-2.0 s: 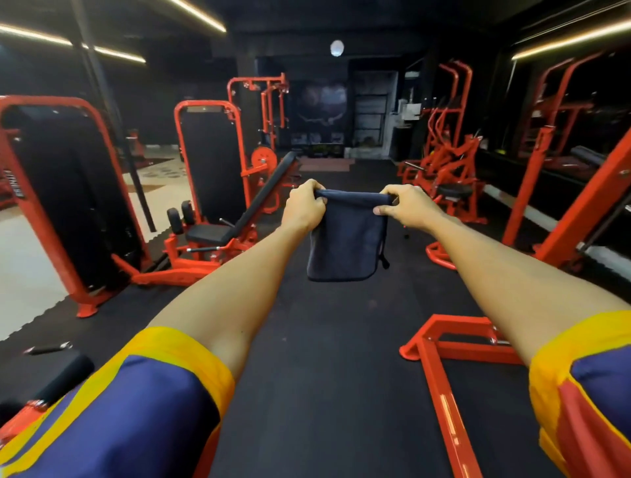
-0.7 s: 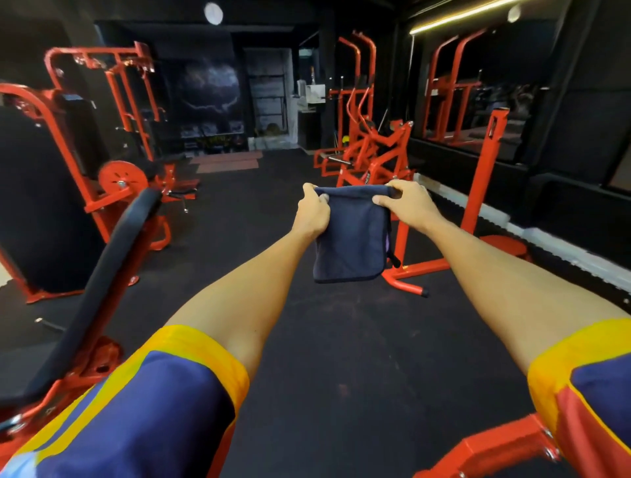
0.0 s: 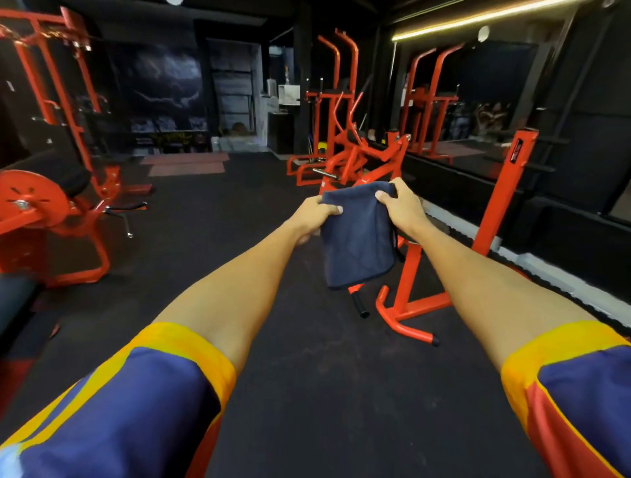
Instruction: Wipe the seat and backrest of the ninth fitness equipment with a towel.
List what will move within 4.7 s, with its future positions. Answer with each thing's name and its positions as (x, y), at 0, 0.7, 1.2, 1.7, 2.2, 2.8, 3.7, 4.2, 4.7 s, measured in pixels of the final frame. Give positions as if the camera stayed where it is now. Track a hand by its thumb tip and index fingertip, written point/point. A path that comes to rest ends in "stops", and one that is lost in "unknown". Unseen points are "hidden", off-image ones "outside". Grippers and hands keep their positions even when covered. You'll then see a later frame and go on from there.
dark blue folded towel: (358, 237) (342, 174) (345, 162) (360, 179) (384, 204) (406, 214) (422, 221) (431, 224) (437, 225)
left hand: (339, 212)/(343, 206) (332, 175)/(335, 163) (335, 160)/(339, 152) (353, 174)/(356, 171) (381, 198)/(387, 198) (415, 209)/(418, 212) (427, 218)/(436, 219) stops
right hand: (379, 195)/(385, 198) (353, 147)/(356, 149) (356, 148)/(356, 154) (366, 173)/(372, 180) (391, 197)/(397, 204) (417, 210)/(429, 210) (422, 217)/(432, 219) (433, 218)/(442, 220) (438, 215)/(441, 224)

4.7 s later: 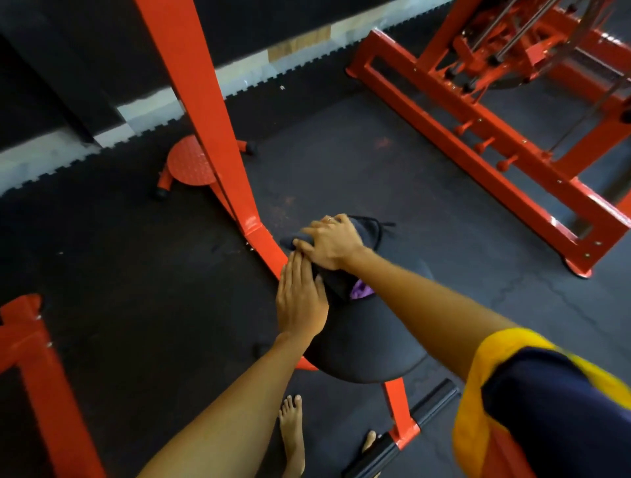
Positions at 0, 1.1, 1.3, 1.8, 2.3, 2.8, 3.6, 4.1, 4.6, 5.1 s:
dark blue folded towel: (350, 251) (387, 263) (380, 252) (385, 246) (367, 245) (361, 240) (373, 262) (364, 267) (367, 242) (356, 234)
left hand: (313, 277)/(301, 256) (313, 284)/(300, 263) (312, 289)/(296, 271) (310, 267)/(304, 247) (319, 264)/(305, 245) (315, 267)/(299, 245) (309, 266)/(291, 250) (303, 273)/(293, 253) (308, 266)/(298, 244) (306, 271)/(295, 249)
right hand: (295, 243)/(305, 240) (358, 267)/(360, 242) (337, 241)/(342, 221) (354, 235)/(361, 215) (329, 242)/(333, 223) (324, 225)/(334, 225) (354, 282)/(362, 248) (351, 297)/(350, 263) (344, 245)/(346, 220) (329, 222)/(344, 221)

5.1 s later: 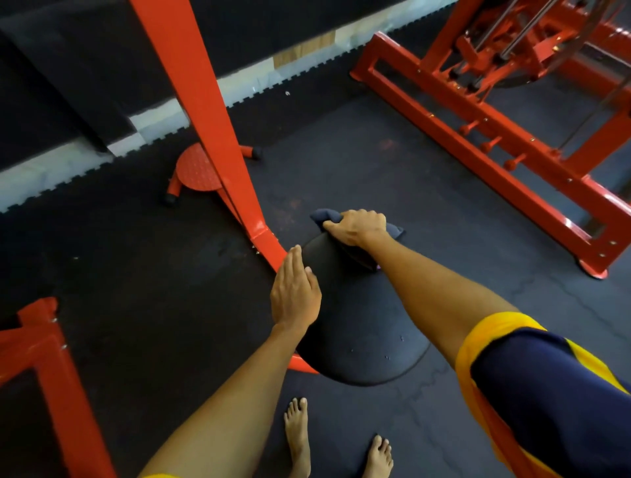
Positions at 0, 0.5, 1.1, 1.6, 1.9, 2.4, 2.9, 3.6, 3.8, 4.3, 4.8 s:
dark blue folded towel: (357, 235) (360, 241) (374, 248) (361, 240) (382, 239) (368, 243) (353, 246) (380, 243) (353, 241) (331, 239) (371, 254)
left hand: (306, 271)/(296, 249) (304, 276)/(291, 257) (322, 256)/(316, 233) (317, 268)/(308, 243) (306, 266)/(297, 252) (316, 258)/(310, 240) (312, 264)/(302, 250) (305, 260)/(298, 249) (309, 256)/(304, 249) (305, 257)/(299, 250) (314, 259)/(308, 241)
right hand: (329, 222)/(345, 221) (330, 235)/(340, 223) (350, 260)/(355, 232) (334, 237)/(340, 224) (357, 228)/(366, 225) (342, 245)/(350, 224) (328, 248)/(336, 226) (359, 224)/(369, 223) (324, 240)/(334, 227) (301, 247)/(312, 237) (354, 272)/(359, 243)

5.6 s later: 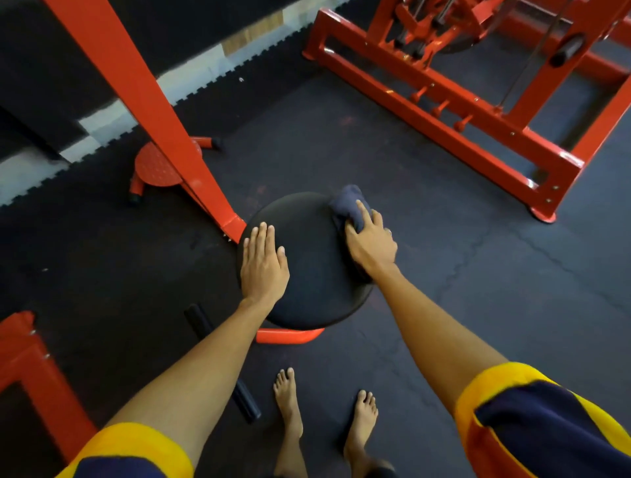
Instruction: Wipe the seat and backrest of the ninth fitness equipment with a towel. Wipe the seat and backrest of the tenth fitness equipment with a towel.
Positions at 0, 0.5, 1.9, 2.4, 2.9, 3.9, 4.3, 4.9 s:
dark blue folded towel: (353, 219) (340, 257) (301, 295) (282, 299) (270, 303) outside outside outside
round black swivel seat with footrest: (308, 260) (304, 269) (301, 273) (281, 276) (281, 276) (281, 276) (281, 276) hidden
left hand: (277, 250)/(266, 232) (262, 271)/(247, 255) (241, 287)/(234, 274) (206, 312)/(212, 297) (182, 333)/(185, 315) outside outside outside
right hand: (347, 227)/(357, 203) (335, 278)/(343, 240) (287, 326)/(275, 295) (263, 326)/(247, 312) (244, 342)/(235, 323) outside outside outside

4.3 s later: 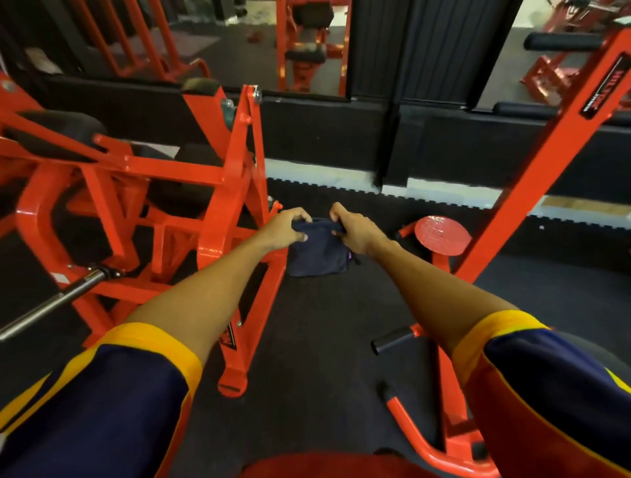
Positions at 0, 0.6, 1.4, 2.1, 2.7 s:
dark blue folded towel: (318, 248) (342, 174) (335, 129) (316, 119) (291, 129)
left hand: (301, 241)/(306, 227) (322, 158)/(318, 153) (320, 115)/(319, 112) (308, 107)/(303, 108) (286, 120)/(283, 127)
right hand: (341, 234)/(339, 224) (364, 159)/(355, 151) (351, 117)/(348, 111) (325, 111)/(324, 107) (293, 123)/(292, 120)

